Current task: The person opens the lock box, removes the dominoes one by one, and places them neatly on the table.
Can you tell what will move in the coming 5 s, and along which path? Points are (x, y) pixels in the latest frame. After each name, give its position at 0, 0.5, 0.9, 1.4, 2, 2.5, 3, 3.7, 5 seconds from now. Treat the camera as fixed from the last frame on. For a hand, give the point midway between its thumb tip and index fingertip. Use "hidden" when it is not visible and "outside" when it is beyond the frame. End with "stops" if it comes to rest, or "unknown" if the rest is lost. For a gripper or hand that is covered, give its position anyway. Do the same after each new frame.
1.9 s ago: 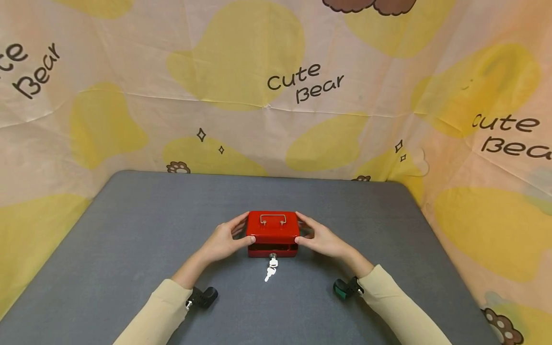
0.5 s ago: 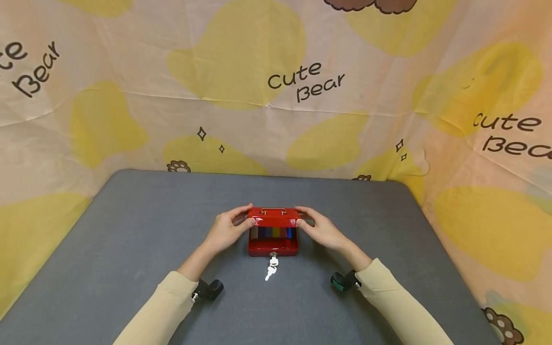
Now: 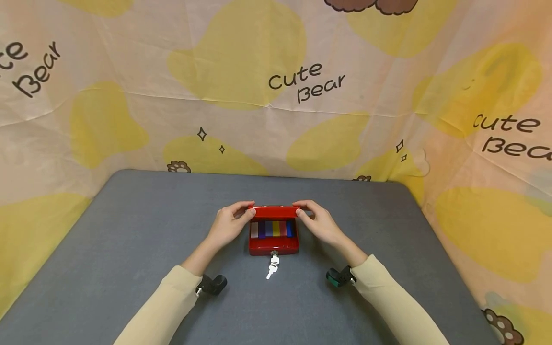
red metal lock box: (274, 229) (274, 227) (274, 225) (274, 224) (274, 222) stops
left hand: (252, 207) (253, 204) (252, 203) (251, 201) (251, 197) (249, 195) (248, 193) (249, 191) (245, 200)
right hand: (291, 208) (292, 203) (292, 201) (293, 202) (292, 199) stops

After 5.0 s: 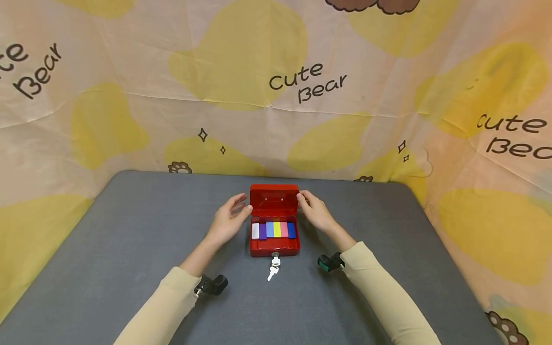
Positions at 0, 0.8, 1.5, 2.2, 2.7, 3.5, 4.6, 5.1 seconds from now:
left hand: (245, 201) (245, 223) (251, 232) stops

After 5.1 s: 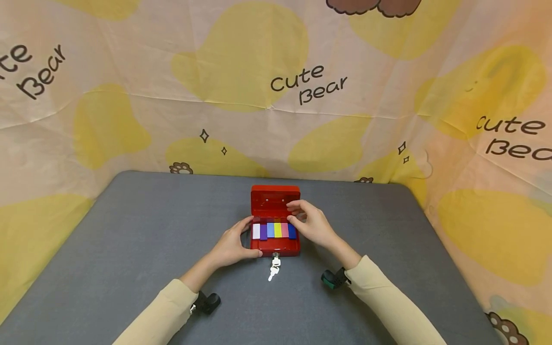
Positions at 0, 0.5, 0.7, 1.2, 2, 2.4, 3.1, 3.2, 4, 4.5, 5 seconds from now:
right hand: (284, 213) (272, 219) (267, 222) (257, 228) (253, 232) (253, 233) stops

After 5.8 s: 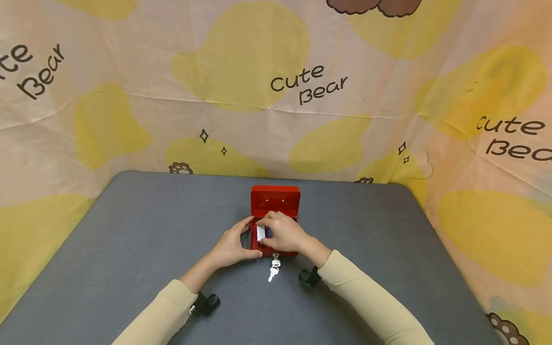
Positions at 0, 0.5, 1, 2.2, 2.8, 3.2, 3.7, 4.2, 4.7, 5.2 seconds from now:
white domino: (260, 233) (272, 229) (285, 224) (307, 228) (312, 229) stops
right hand: (255, 234) (267, 229) (280, 226) (302, 228) (307, 228) (307, 230) (307, 230) (307, 229) (306, 224) (299, 221)

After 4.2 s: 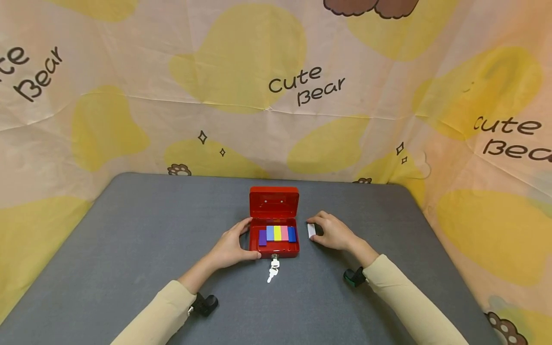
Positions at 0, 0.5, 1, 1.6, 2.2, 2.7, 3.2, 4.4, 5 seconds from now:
right hand: (306, 230) (305, 225) (298, 222) (285, 222) (271, 226) (260, 232) (256, 235) stops

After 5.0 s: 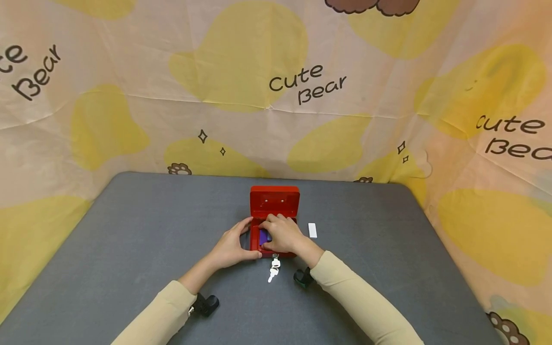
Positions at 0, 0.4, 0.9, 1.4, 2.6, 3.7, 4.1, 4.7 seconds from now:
purple domino: (263, 236) (263, 236) (263, 236) (263, 235) (294, 229) (320, 229) stops
right hand: (258, 237) (257, 237) (257, 237) (257, 235) (288, 230) (314, 229) stops

